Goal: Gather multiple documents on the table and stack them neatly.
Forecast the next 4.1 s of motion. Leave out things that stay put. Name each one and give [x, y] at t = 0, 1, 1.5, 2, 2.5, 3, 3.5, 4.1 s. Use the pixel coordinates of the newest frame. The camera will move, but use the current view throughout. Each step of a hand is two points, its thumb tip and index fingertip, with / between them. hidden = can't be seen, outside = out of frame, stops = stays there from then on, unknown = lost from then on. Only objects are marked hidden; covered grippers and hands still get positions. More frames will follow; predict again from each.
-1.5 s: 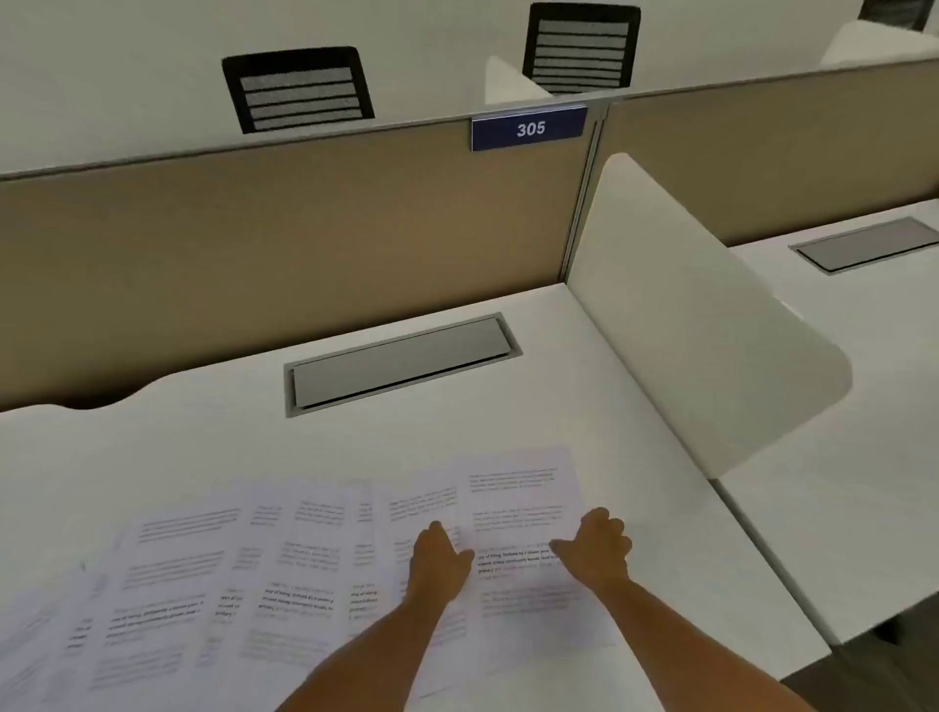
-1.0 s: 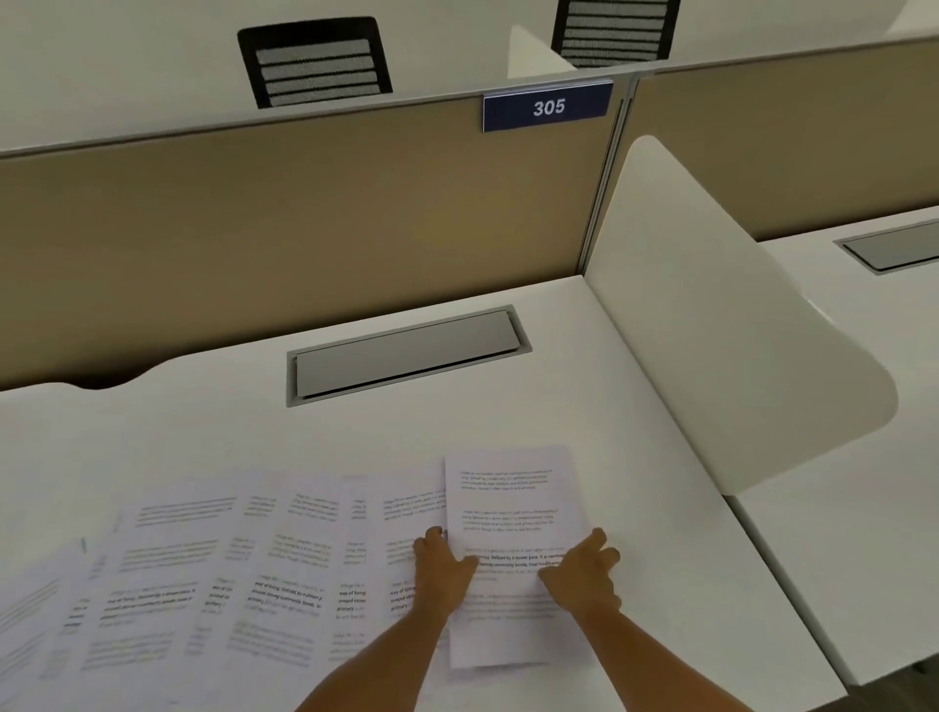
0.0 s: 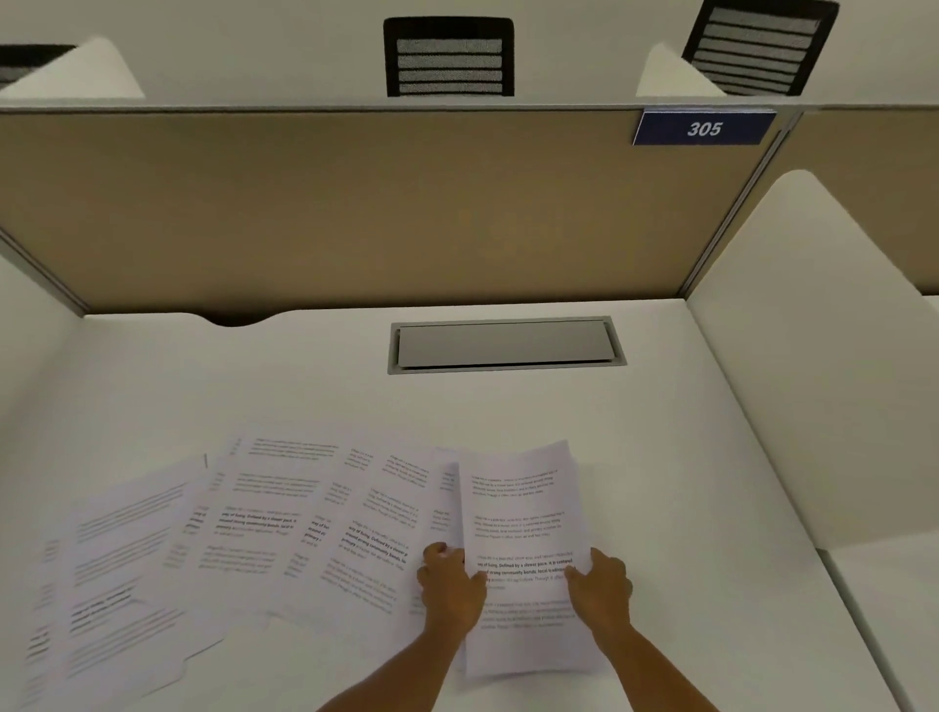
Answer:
stack of printed white paper sheets: [525, 561] [508, 553] [484, 558] [483, 554] [486, 533] [441, 535] [407, 547] [402, 549]
left hand: [484, 568]/[467, 554] [468, 568]/[461, 546] [449, 573]/[430, 541] [443, 566]/[428, 544] [445, 551]/[437, 512] [400, 552]/[392, 515] [366, 554]/[357, 529] [357, 560]/[344, 536]
right hand: [569, 569]/[575, 565] [541, 567]/[556, 546] [519, 570]/[527, 552] [512, 565]/[533, 553] [499, 553]/[532, 549] [481, 551]/[489, 534] [440, 555]/[460, 540] [427, 559]/[461, 532]

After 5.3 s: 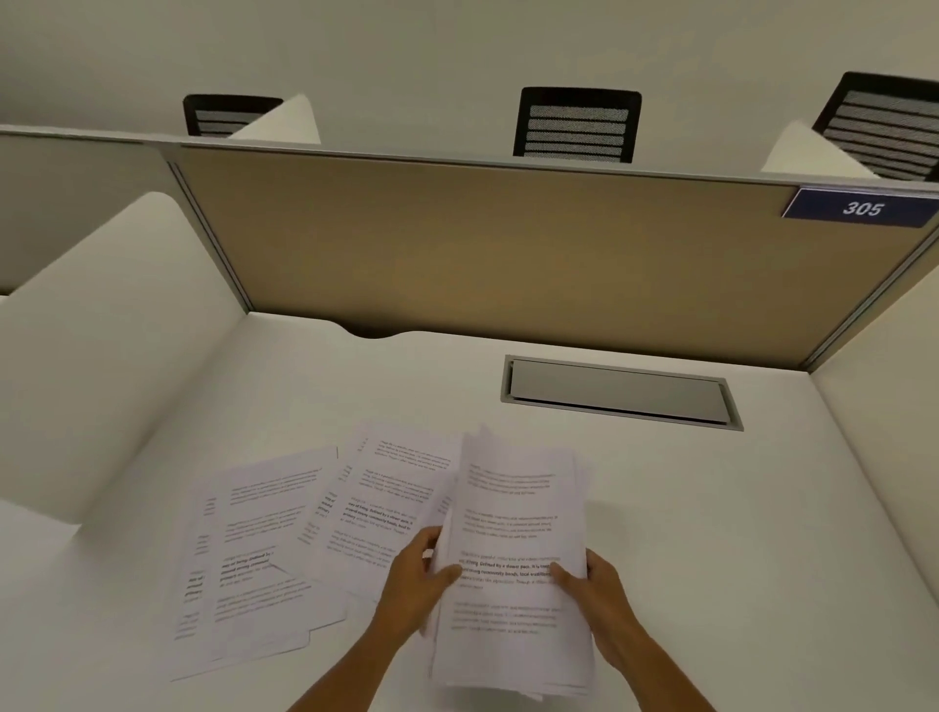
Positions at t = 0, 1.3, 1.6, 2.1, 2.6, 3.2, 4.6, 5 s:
stack of printed white paper sheets: [514, 564] [476, 561] [484, 554] [463, 524] [404, 528] [393, 526] [365, 578] [301, 597]
left hand: [463, 565]/[452, 532] [447, 562]/[436, 536] [456, 557]/[443, 515] [427, 531]/[418, 492] [367, 519]/[350, 509] [354, 519]/[339, 512] [317, 560]/[307, 531] [244, 600]/[233, 576]
right hand: [546, 570]/[551, 553] [493, 566]/[532, 544] [502, 562]/[546, 557] [503, 534]/[510, 520] [434, 520]/[440, 503] [430, 515]/[449, 506] [400, 548]/[411, 525] [342, 564]/[349, 543]

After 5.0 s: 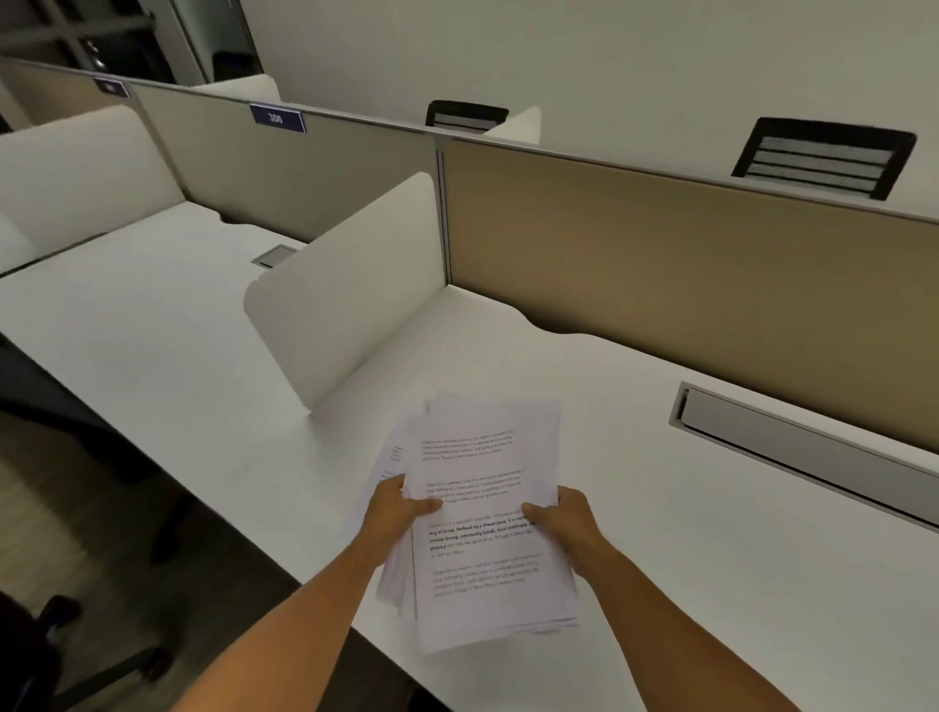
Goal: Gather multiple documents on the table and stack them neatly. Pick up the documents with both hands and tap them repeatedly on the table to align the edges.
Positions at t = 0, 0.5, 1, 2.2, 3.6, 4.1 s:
stack of printed white paper sheets: [481, 521] [431, 485] [433, 485] [478, 437] [538, 478] [541, 479]
left hand: [442, 504]/[435, 483] [398, 469]/[396, 455] [400, 466]/[386, 453] [444, 429]/[450, 406] [513, 451]/[510, 429] [515, 452]/[512, 436]
right hand: [519, 509]/[523, 495] [461, 476]/[465, 471] [470, 478]/[481, 476] [512, 448]/[522, 433] [581, 478]/[580, 464] [584, 482]/[583, 470]

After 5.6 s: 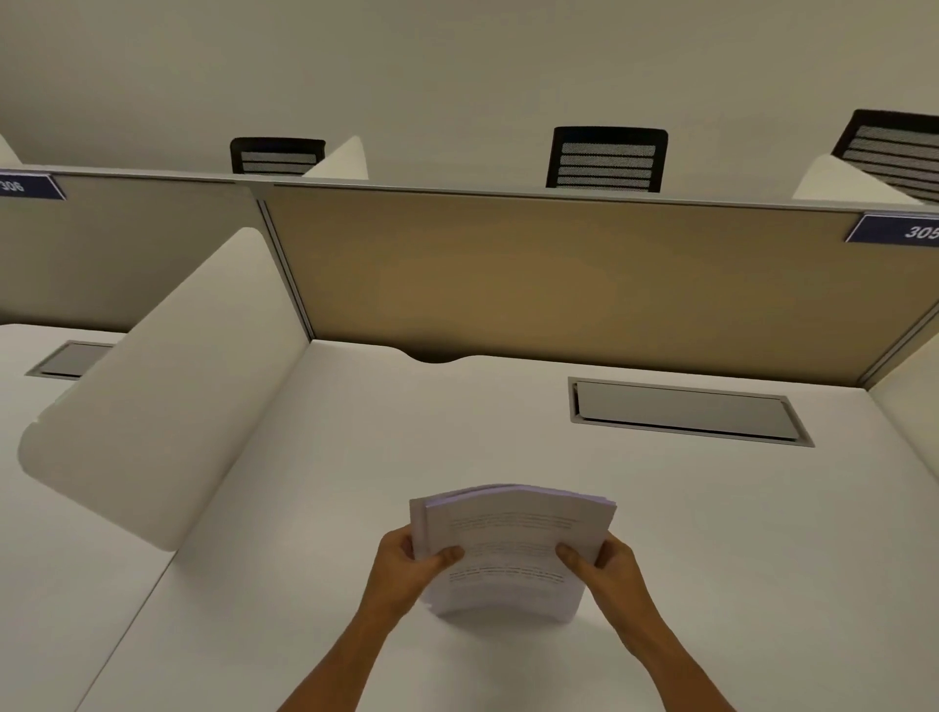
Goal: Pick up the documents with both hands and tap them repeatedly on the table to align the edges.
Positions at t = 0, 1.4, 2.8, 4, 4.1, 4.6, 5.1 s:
stack of printed white paper sheets: [509, 553] [521, 540] [529, 551] [549, 563] [542, 560] [517, 553] [518, 561]
left hand: [463, 547]/[453, 521] [484, 533]/[474, 510] [490, 560]/[489, 538] [478, 506]/[495, 503] [469, 514]/[481, 505] [446, 539]/[449, 532] [449, 568]/[450, 555]
right hand: [559, 546]/[562, 524] [574, 528]/[563, 517] [562, 551]/[554, 538] [557, 531]/[551, 535] [571, 544]/[567, 543] [594, 566]/[586, 550] [583, 571]/[575, 558]

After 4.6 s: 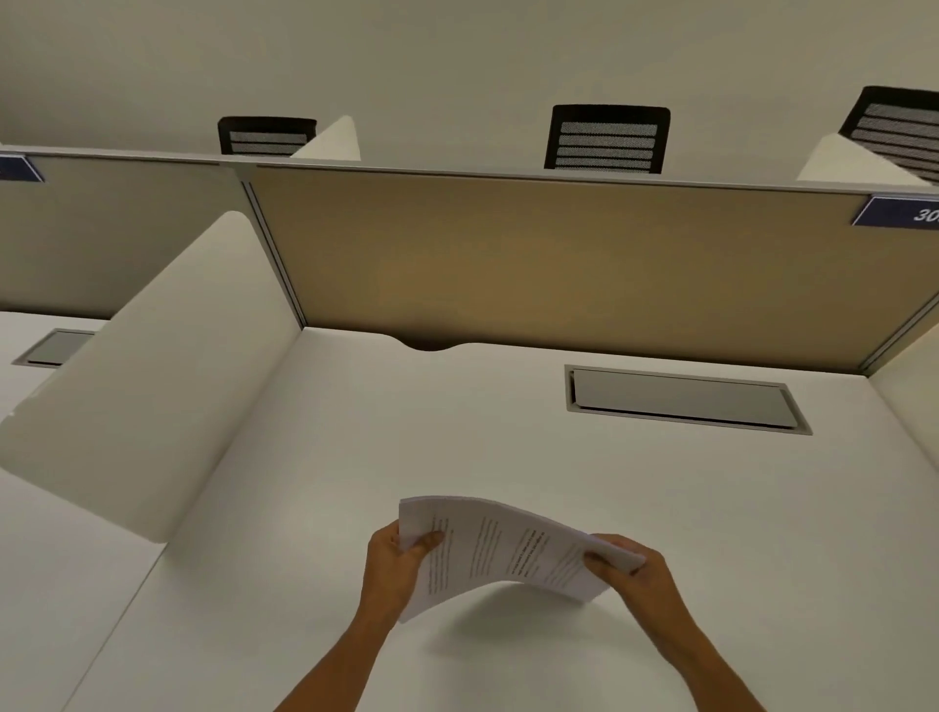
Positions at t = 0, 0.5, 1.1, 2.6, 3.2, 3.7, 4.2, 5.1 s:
stack of printed white paper sheets: [509, 546] [510, 554] [508, 560] [507, 573] [515, 567] [518, 576] [513, 567] [552, 571]
left hand: [438, 532]/[440, 525] [441, 561]/[442, 548] [436, 556]/[437, 545] [433, 573]/[441, 563] [441, 569]/[443, 551] [441, 577]/[443, 554] [437, 576]/[441, 553] [490, 531]/[496, 516]
right hand: [587, 559]/[579, 543] [576, 564]/[568, 551] [575, 562]/[568, 552] [569, 591]/[572, 572] [576, 589]/[580, 572] [585, 598]/[585, 572] [580, 595]/[580, 576] [587, 523]/[584, 521]

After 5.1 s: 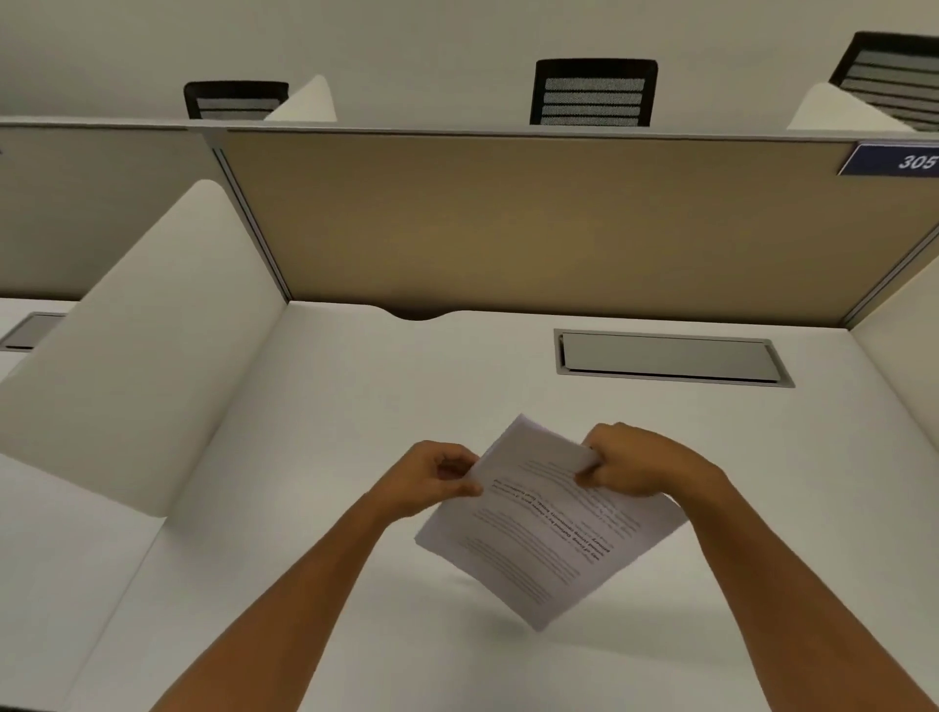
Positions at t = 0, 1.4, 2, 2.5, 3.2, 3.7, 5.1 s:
stack of printed white paper sheets: [544, 521] [519, 492] [516, 494] [512, 501] [559, 516] [529, 514] [508, 500]
left hand: [483, 487]/[489, 473] [485, 479]/[483, 459] [482, 493]/[481, 468] [481, 502]/[478, 478] [510, 480]/[512, 419] [468, 477]/[476, 473] [442, 503]/[441, 484]
right hand: [577, 476]/[574, 474] [572, 488]/[561, 483] [563, 501]/[552, 494] [559, 517]/[551, 509] [582, 486]/[566, 497] [611, 516]/[607, 521] [584, 505]/[574, 499]

